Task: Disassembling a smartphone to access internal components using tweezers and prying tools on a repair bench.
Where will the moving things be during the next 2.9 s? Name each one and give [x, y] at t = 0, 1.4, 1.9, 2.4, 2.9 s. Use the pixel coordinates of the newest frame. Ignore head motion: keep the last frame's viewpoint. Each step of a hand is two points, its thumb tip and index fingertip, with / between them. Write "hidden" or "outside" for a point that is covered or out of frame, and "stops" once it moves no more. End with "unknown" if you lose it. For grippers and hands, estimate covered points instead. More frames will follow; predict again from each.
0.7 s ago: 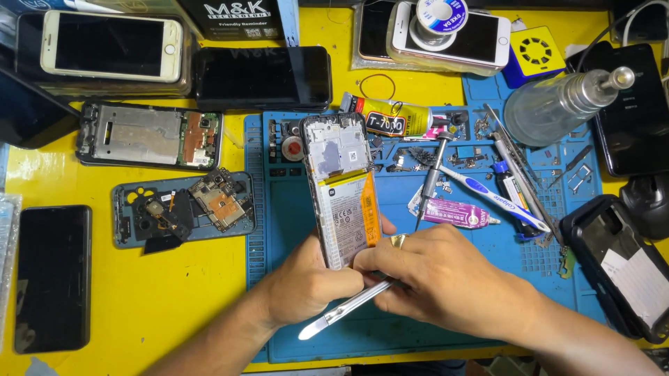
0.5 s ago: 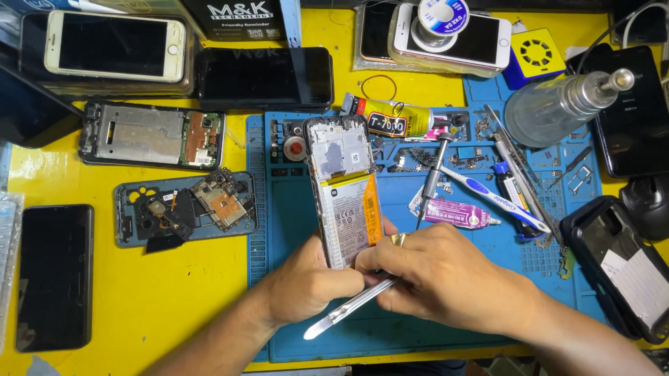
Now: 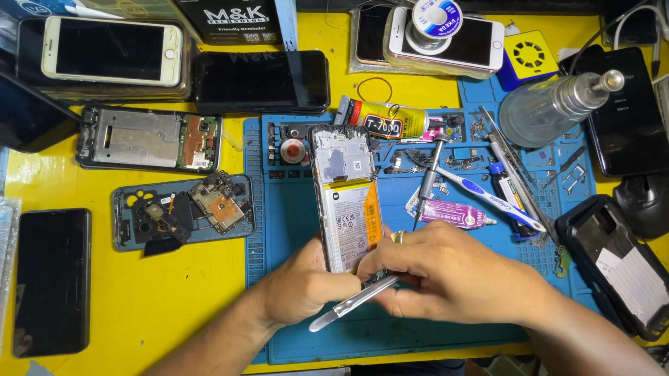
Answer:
opened smartphone frame with battery: [347, 204] [269, 231] [259, 243] [253, 245] [234, 235]
metal prying tool: [358, 300] [407, 360] hidden hidden hidden
small narrow circuit board: hidden [369, 271] [372, 284] [376, 287] [381, 305]
left hand: [371, 284]/[399, 251] [348, 253]/[301, 172] [321, 249]/[299, 177] [327, 262]/[289, 178] [326, 299]/[259, 175]
right hand: [373, 298]/[363, 286] [369, 310]/[359, 294] [370, 310]/[365, 310] [388, 325]/[373, 317] [395, 344]/[376, 326]

